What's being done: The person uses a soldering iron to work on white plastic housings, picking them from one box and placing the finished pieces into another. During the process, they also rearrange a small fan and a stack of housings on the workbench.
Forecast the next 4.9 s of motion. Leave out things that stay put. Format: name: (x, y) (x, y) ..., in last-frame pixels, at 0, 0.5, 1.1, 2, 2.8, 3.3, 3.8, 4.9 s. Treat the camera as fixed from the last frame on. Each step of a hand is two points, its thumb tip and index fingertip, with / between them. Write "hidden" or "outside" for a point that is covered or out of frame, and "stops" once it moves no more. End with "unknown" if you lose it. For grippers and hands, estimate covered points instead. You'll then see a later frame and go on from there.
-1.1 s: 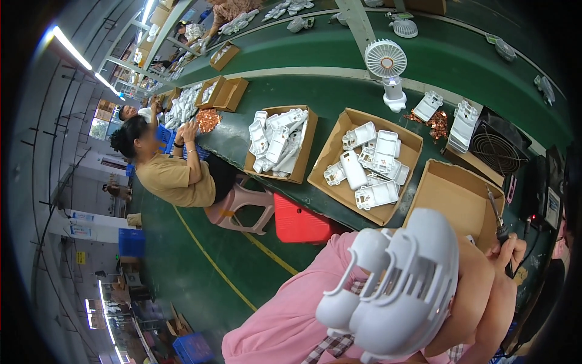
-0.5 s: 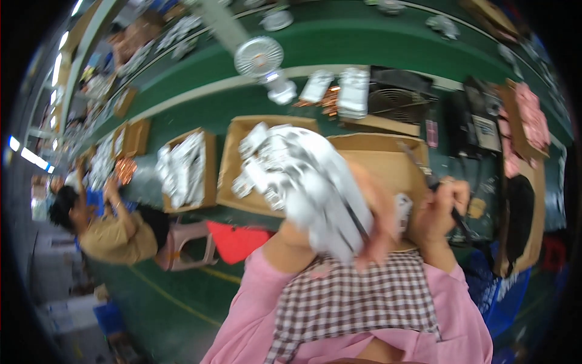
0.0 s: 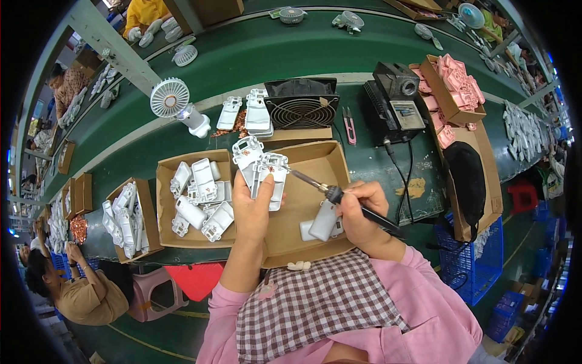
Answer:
black-handled soldering iron: (344, 198) (335, 197) (333, 196) (334, 195) (341, 194) (333, 197) (331, 197) (329, 194)
left hand: (269, 176)/(262, 164) (267, 176)/(263, 167) (269, 178)/(263, 167) (272, 178)/(268, 168) (274, 179)/(262, 161) (269, 176)/(267, 168) (269, 178)/(269, 172) (272, 179)/(271, 175)
right hand: (341, 199)/(349, 195) (325, 190)/(333, 193) (324, 190)/(331, 192) (325, 190)/(333, 191) (338, 189)/(345, 191) (323, 191)/(330, 193) (320, 191)/(329, 193) (319, 187)/(327, 190)

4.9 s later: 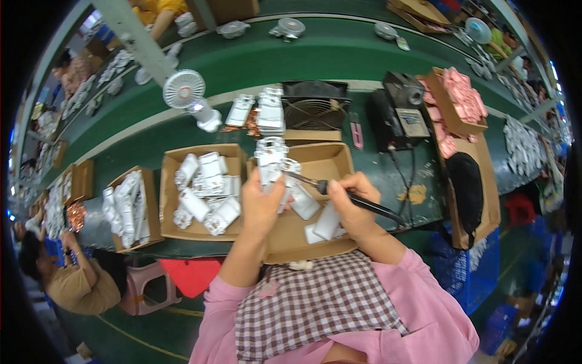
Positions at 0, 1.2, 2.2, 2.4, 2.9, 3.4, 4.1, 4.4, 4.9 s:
black-handled soldering iron: (338, 193) (352, 197) (341, 193) (340, 193) (342, 193) (339, 192) (352, 191) (347, 191) (345, 193)
bunch of white plastic housings: (272, 164) (289, 175) (283, 175) (282, 175) (286, 176) (286, 177) (304, 198) stops
left hand: (283, 176)/(282, 172) (287, 176)/(291, 171) (283, 175)/(286, 169) (282, 177)/(285, 169) (283, 177)/(288, 172) (286, 178)/(288, 172) (236, 214)/(224, 201) (222, 218)/(217, 208) (204, 179)/(200, 167)
right hand: (329, 186)/(337, 189) (347, 188)/(354, 192) (333, 186)/(338, 189) (331, 186)/(337, 190) (335, 184)/(340, 188) (331, 185)/(336, 189) (348, 181)/(353, 187) (342, 183)/(348, 186) (339, 186)/(344, 189)

